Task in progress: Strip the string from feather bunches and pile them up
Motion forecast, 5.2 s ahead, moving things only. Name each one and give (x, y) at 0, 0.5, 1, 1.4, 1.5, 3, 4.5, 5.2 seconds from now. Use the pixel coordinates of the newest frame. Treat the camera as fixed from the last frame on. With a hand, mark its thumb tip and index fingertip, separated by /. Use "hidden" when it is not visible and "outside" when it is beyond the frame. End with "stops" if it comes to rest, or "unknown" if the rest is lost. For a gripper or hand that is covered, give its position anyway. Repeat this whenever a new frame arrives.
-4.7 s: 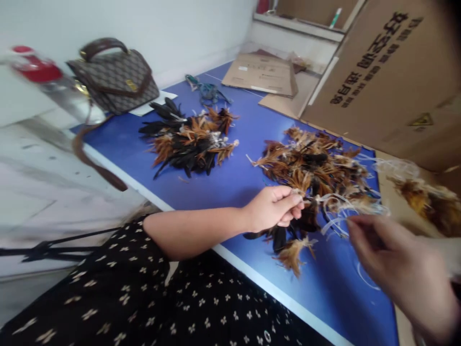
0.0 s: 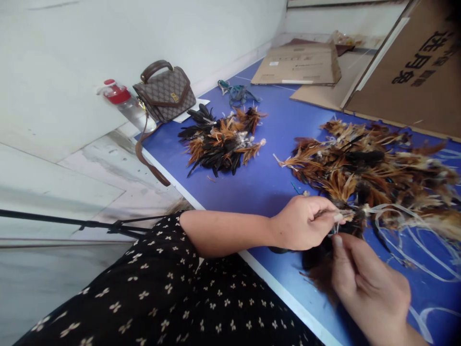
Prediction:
brown and black feather bunch tied with white string: (310, 242) (322, 259) (321, 257) (315, 247) (314, 248) (316, 262) (317, 239) (320, 231)
left hand: (344, 219)/(341, 225) (340, 256)/(339, 264) (331, 246)/(331, 252) (334, 222)/(340, 222) (331, 229)/(335, 228) (330, 264)/(323, 270) (359, 232)/(340, 242) (342, 240)/(322, 233)
right hand: (335, 243)/(329, 244) (356, 250)/(352, 252) (349, 251)/(344, 252) (343, 248)/(339, 252) (344, 250)/(340, 254) (346, 259)/(342, 265) (349, 235)/(353, 228) (354, 234)/(356, 234)

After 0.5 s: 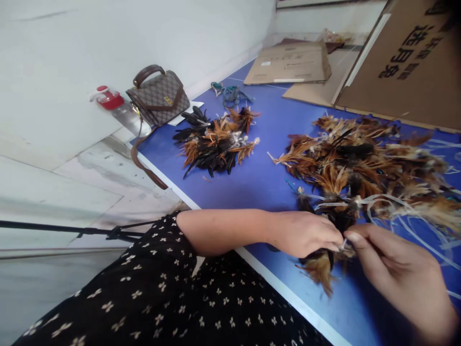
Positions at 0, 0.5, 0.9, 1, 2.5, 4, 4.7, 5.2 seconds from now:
brown and black feather bunch tied with white string: (317, 252) (315, 250) (310, 240) (309, 242) (310, 254) (311, 233) (314, 225) (314, 230)
left hand: (333, 247)/(334, 255) (326, 239)/(326, 244) (327, 215)/(333, 215) (324, 222)/(329, 221) (324, 255)/(317, 262) (349, 223)/(333, 233) (334, 232)/(316, 226) (350, 211)/(325, 217)
right hand: (348, 240)/(345, 243) (342, 242)/(337, 243) (336, 239)/(332, 243) (337, 241)/(333, 245) (339, 249)/(336, 256) (342, 226)/(346, 220) (347, 225)/(350, 226) (340, 238)/(345, 232)

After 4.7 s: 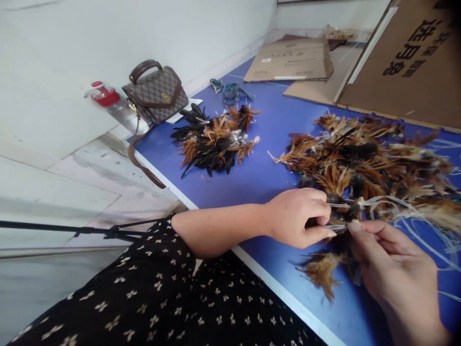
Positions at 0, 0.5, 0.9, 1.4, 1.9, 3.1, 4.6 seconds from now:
brown and black feather bunch tied with white string: (316, 227) (315, 233) (315, 241) (319, 237) (318, 250) (338, 273) (331, 243)
left hand: (337, 235)/(317, 229) (355, 215)/(327, 219) (357, 213)/(331, 215) (327, 213)/(329, 208) (348, 245)/(352, 242) (347, 246)/(344, 246) (334, 249)/(333, 244)
right hand: (349, 228)/(352, 228) (342, 241)/(347, 235) (348, 254)/(355, 254) (360, 245)/(362, 242) (352, 248)/(351, 244) (351, 241)/(342, 240) (349, 247)/(343, 243)

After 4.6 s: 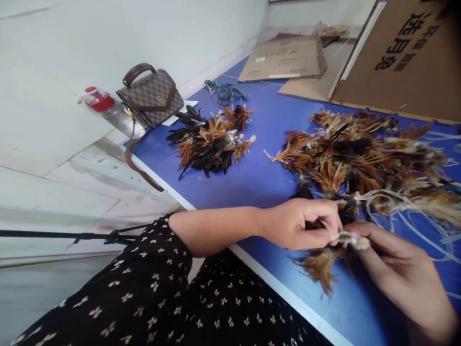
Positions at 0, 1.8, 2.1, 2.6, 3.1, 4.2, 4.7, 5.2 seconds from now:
brown and black feather bunch tied with white string: (328, 238) (316, 252) (314, 260) (315, 272) (319, 261) (309, 247) (315, 242) (317, 248)
left hand: (331, 244)/(329, 239) (342, 239)/(331, 233) (342, 251)/(328, 227) (355, 271)/(334, 258) (351, 243)/(333, 235) (335, 239)/(327, 231) (345, 234)/(334, 236) (346, 237)/(332, 229)
right hand: (346, 242)/(340, 238) (344, 237)/(345, 237) (351, 245)/(354, 246) (345, 233)/(341, 225) (339, 238)/(339, 233) (336, 235)/(335, 228) (338, 237)/(337, 226) (343, 235)/(345, 235)

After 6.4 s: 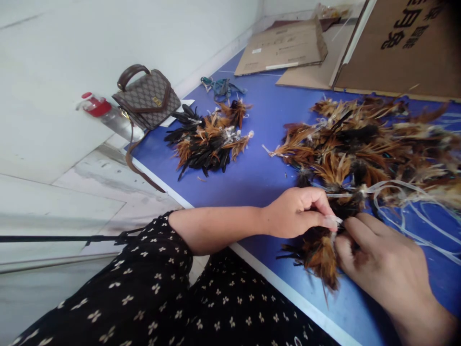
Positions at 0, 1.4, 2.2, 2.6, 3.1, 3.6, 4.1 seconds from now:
brown and black feather bunch tied with white string: (317, 250) (315, 257) (319, 259) (311, 243) (316, 244) stops
left hand: (350, 232)/(328, 221) (337, 247)/(330, 236) (331, 240)/(326, 236) (332, 234)/(323, 238) (331, 240)/(336, 254) (337, 239)/(331, 241) (338, 230)/(341, 234)
right hand: (343, 231)/(352, 247) (343, 239)/(335, 226) (341, 238)/(335, 221) (341, 241)/(339, 231) (344, 238)/(344, 230) (346, 240)/(350, 231) (347, 240)/(350, 228)

